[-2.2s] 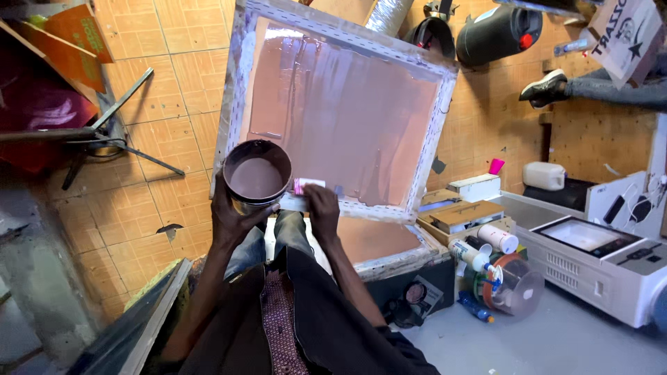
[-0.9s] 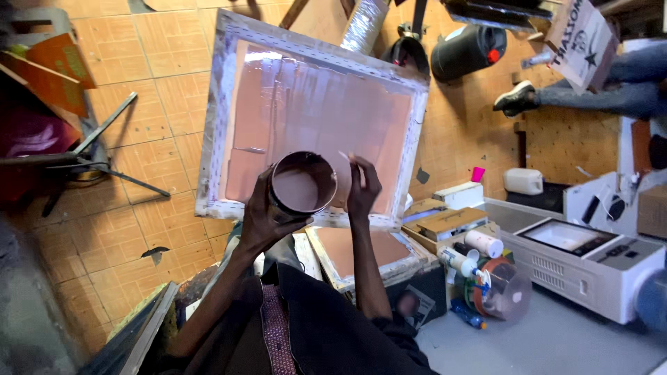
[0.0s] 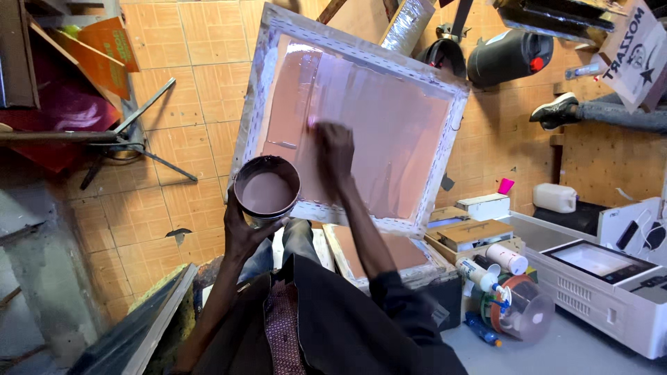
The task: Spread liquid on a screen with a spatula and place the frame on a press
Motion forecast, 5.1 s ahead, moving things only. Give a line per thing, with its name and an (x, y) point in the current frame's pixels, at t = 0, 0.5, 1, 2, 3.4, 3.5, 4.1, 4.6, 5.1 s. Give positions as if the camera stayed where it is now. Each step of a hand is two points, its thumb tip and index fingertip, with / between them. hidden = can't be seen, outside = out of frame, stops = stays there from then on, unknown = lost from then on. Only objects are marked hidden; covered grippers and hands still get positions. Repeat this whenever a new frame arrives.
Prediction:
round dark can of pinkish emulsion: (266, 189) (274, 183) (335, 186) (230, 170) (251, 187) (245, 186) stops
small pink and white card spatula: (317, 124) (323, 193) (382, 191) (277, 186) (294, 179) (292, 169) (307, 155) (316, 185) (314, 176)
left hand: (280, 225)/(242, 183) (287, 217)/(251, 173) (340, 221)/(315, 170) (258, 207)/(210, 168) (270, 221)/(227, 180) (266, 222)/(223, 181) (258, 223)/(216, 184) stops
right hand: (316, 134)/(315, 129) (333, 202)/(334, 196) (383, 192)/(386, 193) (273, 192)/(275, 191) (295, 191)/(298, 181) (303, 182)/(300, 172) (315, 164)/(313, 158) (321, 190)/(318, 191) (321, 183)/(316, 180)

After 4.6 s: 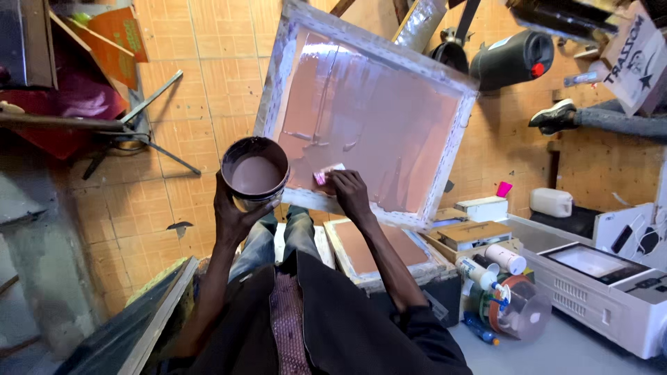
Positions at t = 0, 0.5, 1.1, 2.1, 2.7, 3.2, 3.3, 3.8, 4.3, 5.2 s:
round dark can of pinkish emulsion: (254, 171) (259, 170) (313, 166) (296, 160) (277, 157) (323, 162) (336, 165) (337, 166) (280, 170) (276, 162)
small pink and white card spatula: (328, 173) (327, 164) (384, 161) (378, 80) (347, 175) (400, 170) (402, 171) (387, 144) (345, 52) (356, 150)
left hand: (274, 207)/(234, 165) (276, 205)/(238, 163) (321, 199)/(292, 150) (310, 195)/(276, 152) (295, 192)/(260, 148) (328, 193)/(300, 144) (341, 198)/(316, 146) (342, 199)/(316, 147) (296, 201)/(253, 159) (290, 196)/(254, 153)
right hand: (333, 179)/(330, 180) (333, 171)/(328, 169) (390, 163)/(396, 157) (379, 88)/(376, 80) (343, 182)/(341, 177) (402, 171)/(403, 168) (407, 176)/(415, 174) (388, 146)/(385, 143) (351, 57)/(348, 48) (362, 155)/(362, 150)

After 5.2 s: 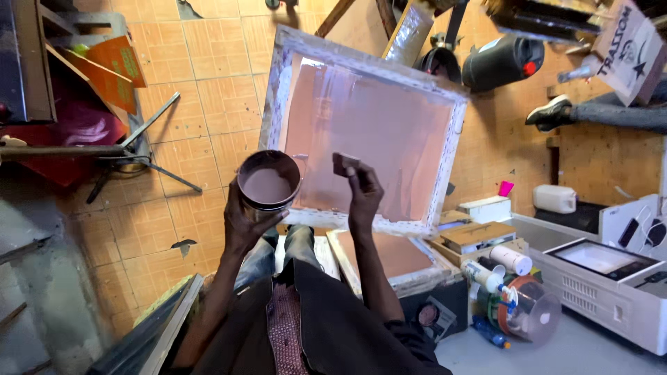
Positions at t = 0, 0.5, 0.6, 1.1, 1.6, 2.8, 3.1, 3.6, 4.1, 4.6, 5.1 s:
round dark can of pinkish emulsion: (268, 182) (296, 186) (291, 186) (250, 198) (232, 195) (269, 194) (323, 196) (330, 197) (323, 195) (332, 189) (354, 195)
small pink and white card spatula: (346, 166) (328, 187) (336, 173) (312, 54) (295, 103) (337, 190) (368, 207) (394, 188) (418, 91) (395, 174) (421, 210)
left hand: (283, 215)/(246, 175) (309, 220)/(274, 172) (301, 220)/(266, 174) (270, 228)/(220, 190) (256, 226)/(211, 192) (284, 227)/(249, 183) (329, 231)/(301, 178) (338, 233)/(311, 179) (335, 231)/(303, 184) (341, 226)/(314, 177) (357, 229)/(336, 178)
right hand: (353, 170)/(353, 165) (329, 193)/(327, 191) (347, 176)/(342, 174) (315, 62)/(306, 53) (303, 111)/(293, 106) (343, 191)/(346, 186) (368, 208)/(373, 206) (391, 187)/(390, 184) (420, 96)/(413, 90) (395, 182)/(394, 175) (419, 215)/(419, 208)

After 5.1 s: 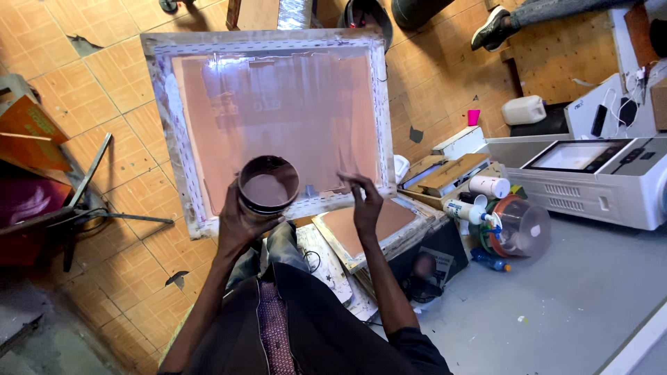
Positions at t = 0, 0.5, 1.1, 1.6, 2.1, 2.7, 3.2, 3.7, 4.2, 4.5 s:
round dark can of pinkish emulsion: (268, 186) (321, 173) (295, 165) (285, 167) (284, 168) (278, 167) (315, 148) (308, 156) (301, 164) (308, 178)
small pink and white card spatula: (349, 177) (354, 179) (373, 188) (356, 202) (353, 199) (351, 163) (367, 116) (359, 118) (350, 174) (368, 182)
left hand: (283, 219)/(244, 175) (328, 207)/(302, 157) (307, 196)/(273, 150) (296, 199)/(263, 153) (295, 201)/(262, 154) (289, 200)/(255, 155) (325, 180)/(294, 133) (318, 186)/(287, 141) (312, 194)/(281, 151) (316, 209)/(290, 162)
right hand: (349, 182)/(346, 175) (356, 183)/(357, 181) (375, 186)/(381, 191) (363, 195)/(371, 200) (360, 194)/(367, 199) (354, 158)/(363, 163) (373, 124)/(372, 117) (365, 123)/(360, 119) (353, 182)/(348, 176) (369, 185)/(370, 181)

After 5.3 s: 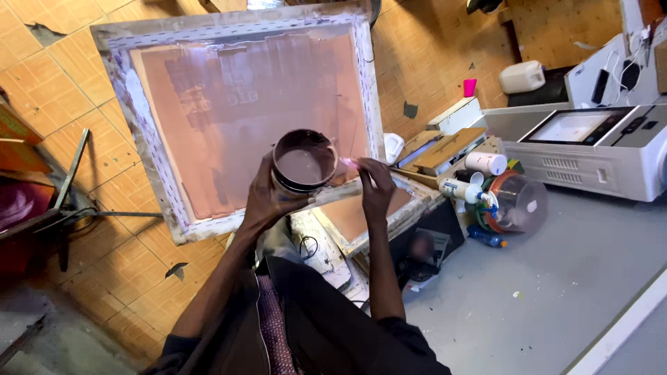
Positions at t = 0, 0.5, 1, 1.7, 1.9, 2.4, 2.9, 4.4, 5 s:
round dark can of pinkish emulsion: (303, 162) (271, 167) (268, 168) (312, 174) (302, 171) (262, 164) (247, 172) (242, 174) (237, 172)
small pink and white card spatula: (349, 164) (332, 95) (313, 189) (338, 185) (352, 171) (374, 150) (371, 150) (357, 143) (354, 148)
left hand: (312, 201)/(281, 148) (287, 201)/(249, 155) (285, 204)/(248, 156) (321, 209)/(294, 157) (309, 205)/(279, 156) (278, 196)/(238, 151) (265, 206)/(223, 161) (261, 207)/(219, 167) (256, 207)/(212, 164)
right hand: (357, 166)/(356, 163) (342, 98)/(334, 94) (322, 194)/(315, 188) (342, 190)/(339, 190) (355, 173)/(355, 173) (378, 158)/(380, 151) (373, 157)/(374, 152) (357, 153)/(357, 144) (355, 154)/(355, 147)

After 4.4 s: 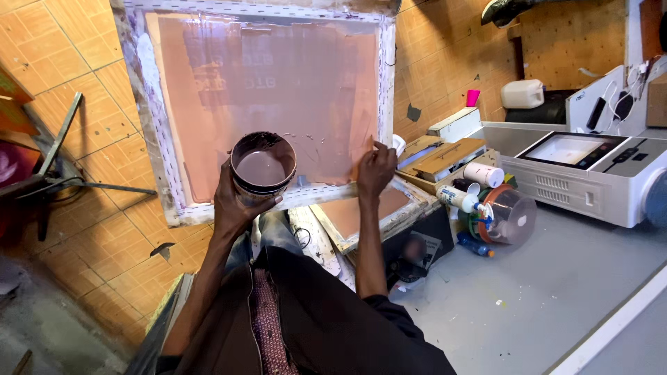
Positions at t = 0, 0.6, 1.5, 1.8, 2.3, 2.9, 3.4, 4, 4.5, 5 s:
round dark can of pinkish emulsion: (263, 165) (259, 162) (289, 178) (320, 183) (280, 178) (268, 182) (274, 193) (266, 184) (270, 189) (301, 183)
small pink and white card spatula: (373, 144) (370, 148) (361, 166) (361, 194) (360, 74) (365, 170) (363, 56) (336, 108) (337, 191) (353, 172)
left hand: (279, 200)/(240, 155) (275, 199)/(234, 151) (298, 214)/(265, 164) (327, 219)/(300, 163) (296, 215)/(257, 168) (284, 216)/(246, 167) (287, 227)/(251, 182) (283, 218)/(244, 172) (284, 223)/(248, 177) (309, 221)/(275, 170)
right hand: (372, 154)/(373, 145) (370, 154)/(372, 147) (370, 170)/(375, 170) (362, 205)/(364, 199) (370, 75)/(366, 70) (367, 173)/(371, 171) (364, 56)/(359, 54) (345, 116)/(339, 108) (347, 193)/(341, 188) (351, 171)/(352, 166)

